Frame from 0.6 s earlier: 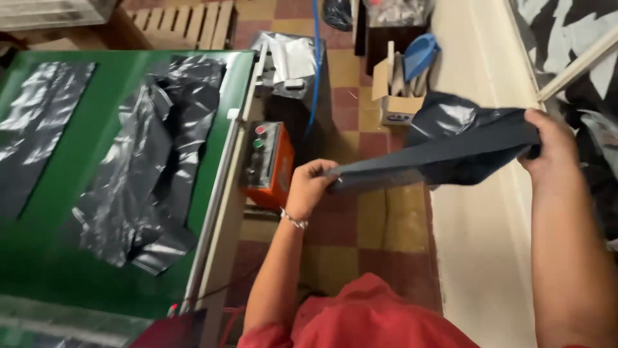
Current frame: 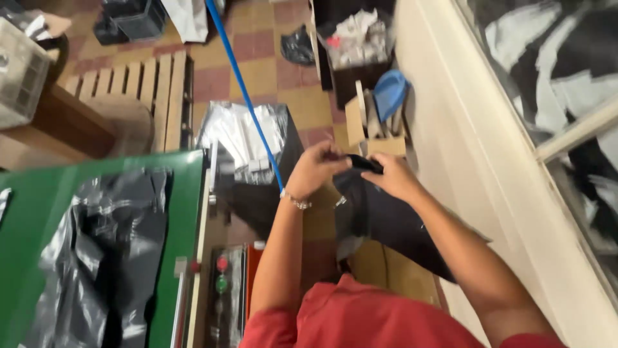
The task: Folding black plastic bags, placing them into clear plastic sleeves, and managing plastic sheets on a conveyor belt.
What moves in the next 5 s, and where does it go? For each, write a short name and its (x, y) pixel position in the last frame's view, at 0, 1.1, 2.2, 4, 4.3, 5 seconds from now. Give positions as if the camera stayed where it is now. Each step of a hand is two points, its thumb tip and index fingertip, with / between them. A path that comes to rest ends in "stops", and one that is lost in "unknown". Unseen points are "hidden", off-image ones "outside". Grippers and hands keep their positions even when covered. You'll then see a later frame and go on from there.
black plastic bag: (386, 215) (252, 76) (169, 32) (43, 294) outside outside
crumpled black plastic bag: (82, 276) (82, 276) (82, 276) (82, 276) (79, 297) (76, 295)
left hand: (350, 167)/(343, 160) outside outside (119, 186)/(111, 207) (115, 204)/(106, 210) (102, 288)/(103, 300)
right hand: (363, 175)/(367, 162) (273, 1)/(273, 0) outside outside (5, 259)/outside (6, 210)/(25, 217)

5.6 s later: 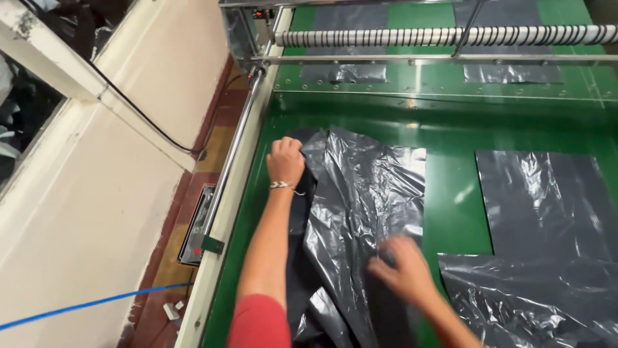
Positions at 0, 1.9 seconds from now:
crumpled black plastic bag: (352, 232) (165, 295)
right hand: (370, 265)/(380, 252) outside

